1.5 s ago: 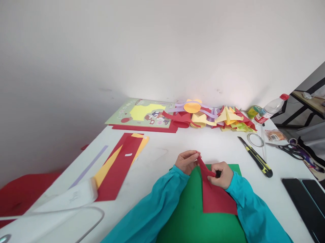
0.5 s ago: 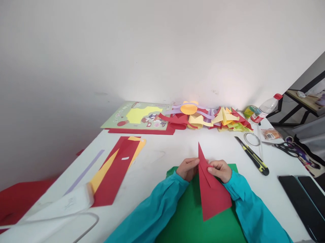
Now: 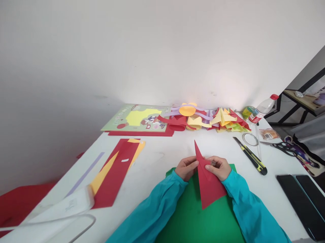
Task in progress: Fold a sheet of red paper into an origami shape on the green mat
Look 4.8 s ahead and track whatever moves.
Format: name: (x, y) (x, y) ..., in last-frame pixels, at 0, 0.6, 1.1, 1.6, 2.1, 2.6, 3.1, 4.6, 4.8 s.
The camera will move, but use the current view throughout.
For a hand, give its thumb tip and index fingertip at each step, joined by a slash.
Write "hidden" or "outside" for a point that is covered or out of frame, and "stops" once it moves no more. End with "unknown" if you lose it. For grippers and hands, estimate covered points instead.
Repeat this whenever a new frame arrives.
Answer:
folded red origami paper: (208, 181) (208, 172) (216, 179) (218, 179) (217, 179) (217, 179) (215, 181) (224, 179) (224, 179)
left hand: (198, 162)/(204, 158) (200, 165)/(204, 157) (201, 167)/(200, 164) (208, 180)/(206, 178) (208, 179)/(211, 175) (207, 181)/(208, 177) (206, 177)/(207, 177) (202, 181)/(198, 184) (200, 179)/(195, 183)
right hand: (205, 167)/(204, 163) (208, 165)/(204, 157) (211, 173)/(208, 167) (214, 179)/(210, 168) (216, 180)/(215, 171) (216, 181)/(215, 174) (217, 180)/(216, 176) (212, 187)/(208, 180) (211, 189)/(208, 181)

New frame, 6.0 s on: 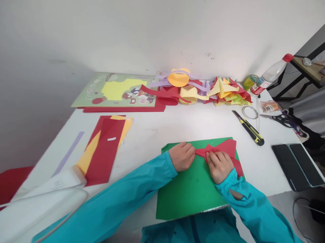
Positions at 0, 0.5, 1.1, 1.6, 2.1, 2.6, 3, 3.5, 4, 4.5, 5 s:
folded red origami paper: (222, 149) (222, 149) (220, 150) (220, 150) (220, 150) (220, 150) (220, 150) (220, 150) (220, 150) (217, 139) (218, 138)
left hand: (196, 154)/(191, 156) (193, 152)/(188, 154) (195, 169)/(196, 161) (195, 169)/(193, 156) (195, 169)/(193, 155) (192, 159)/(193, 153) (193, 152)/(191, 155) (191, 153)/(190, 157) (190, 154)/(188, 156) (189, 142)/(188, 143) (186, 140)/(187, 140)
right hand: (208, 155)/(207, 156) (208, 156)/(207, 155) (208, 156)/(206, 155) (209, 156)/(206, 153) (207, 158)/(204, 155) (208, 159)/(204, 156) (208, 159)/(204, 156) (207, 158)/(205, 156) (207, 159)/(204, 156) (204, 146)/(203, 145) (204, 144)/(204, 146)

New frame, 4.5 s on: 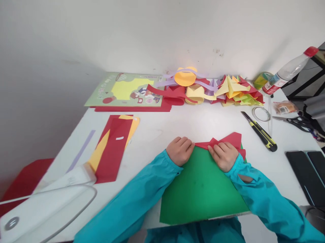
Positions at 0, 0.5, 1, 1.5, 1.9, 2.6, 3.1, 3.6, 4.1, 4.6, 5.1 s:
left hand: (195, 144)/(194, 146) (193, 143)/(193, 143) (210, 168)/(205, 151) (210, 167)/(205, 150) (210, 167)/(206, 151) (210, 168)/(206, 151) (210, 169)/(207, 151) (210, 169)/(206, 152) (200, 154)/(204, 147) (202, 149)/(201, 149) (202, 149)/(199, 151)

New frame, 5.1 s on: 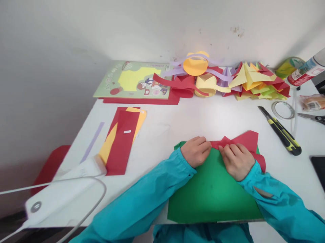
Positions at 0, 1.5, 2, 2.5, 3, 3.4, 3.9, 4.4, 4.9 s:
left hand: (213, 148)/(209, 150) (218, 153)/(220, 146) (219, 150)/(221, 147) (224, 164)/(221, 151) (225, 166)/(220, 149) (225, 165)/(219, 148) (223, 164)/(213, 145) stops

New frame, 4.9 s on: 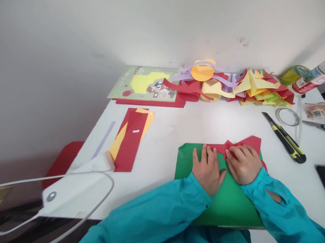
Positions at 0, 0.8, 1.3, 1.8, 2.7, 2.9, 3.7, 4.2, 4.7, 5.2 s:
folded red origami paper: (239, 145) (238, 145) (239, 144) (240, 147) (235, 151) (233, 153) (230, 196) stops
left hand: (226, 168)/(216, 149) (202, 150)/(202, 145) (203, 147)/(204, 142) (203, 151)/(203, 149) (214, 150)/(206, 141) (216, 150)/(207, 141) (222, 151)/(215, 149) (219, 150)/(213, 152) (217, 147)/(214, 151) (219, 150)/(216, 151)
right hand: (228, 157)/(225, 151) (227, 156)/(225, 151) (228, 155)/(226, 150) (228, 159)/(226, 151) (228, 155)/(228, 152) (226, 155)/(225, 144) (219, 174)/(226, 176) (218, 175)/(227, 176) (219, 179)/(227, 176) (220, 177)/(226, 175)

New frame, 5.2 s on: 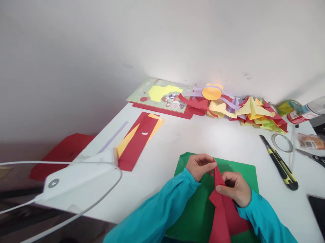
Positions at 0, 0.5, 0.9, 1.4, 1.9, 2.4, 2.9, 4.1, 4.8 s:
folded red origami paper: (224, 212) (224, 211) (225, 211) (228, 213) (233, 213) stops
left hand: (219, 163)/(215, 163) (217, 162)/(214, 163) (223, 170)/(216, 171) (224, 170)/(216, 175) (224, 167)/(219, 173) (223, 167)/(217, 171) (220, 164)/(215, 171) (224, 167)/(217, 170) (226, 173)/(218, 175)
right hand: (216, 190)/(222, 190) (215, 190)/(222, 190) (216, 187)/(222, 190) (217, 179)/(216, 186) (219, 178)/(220, 186) (219, 175)/(217, 186) (218, 177)/(217, 188) (219, 175)/(217, 184) (217, 178)/(223, 187)

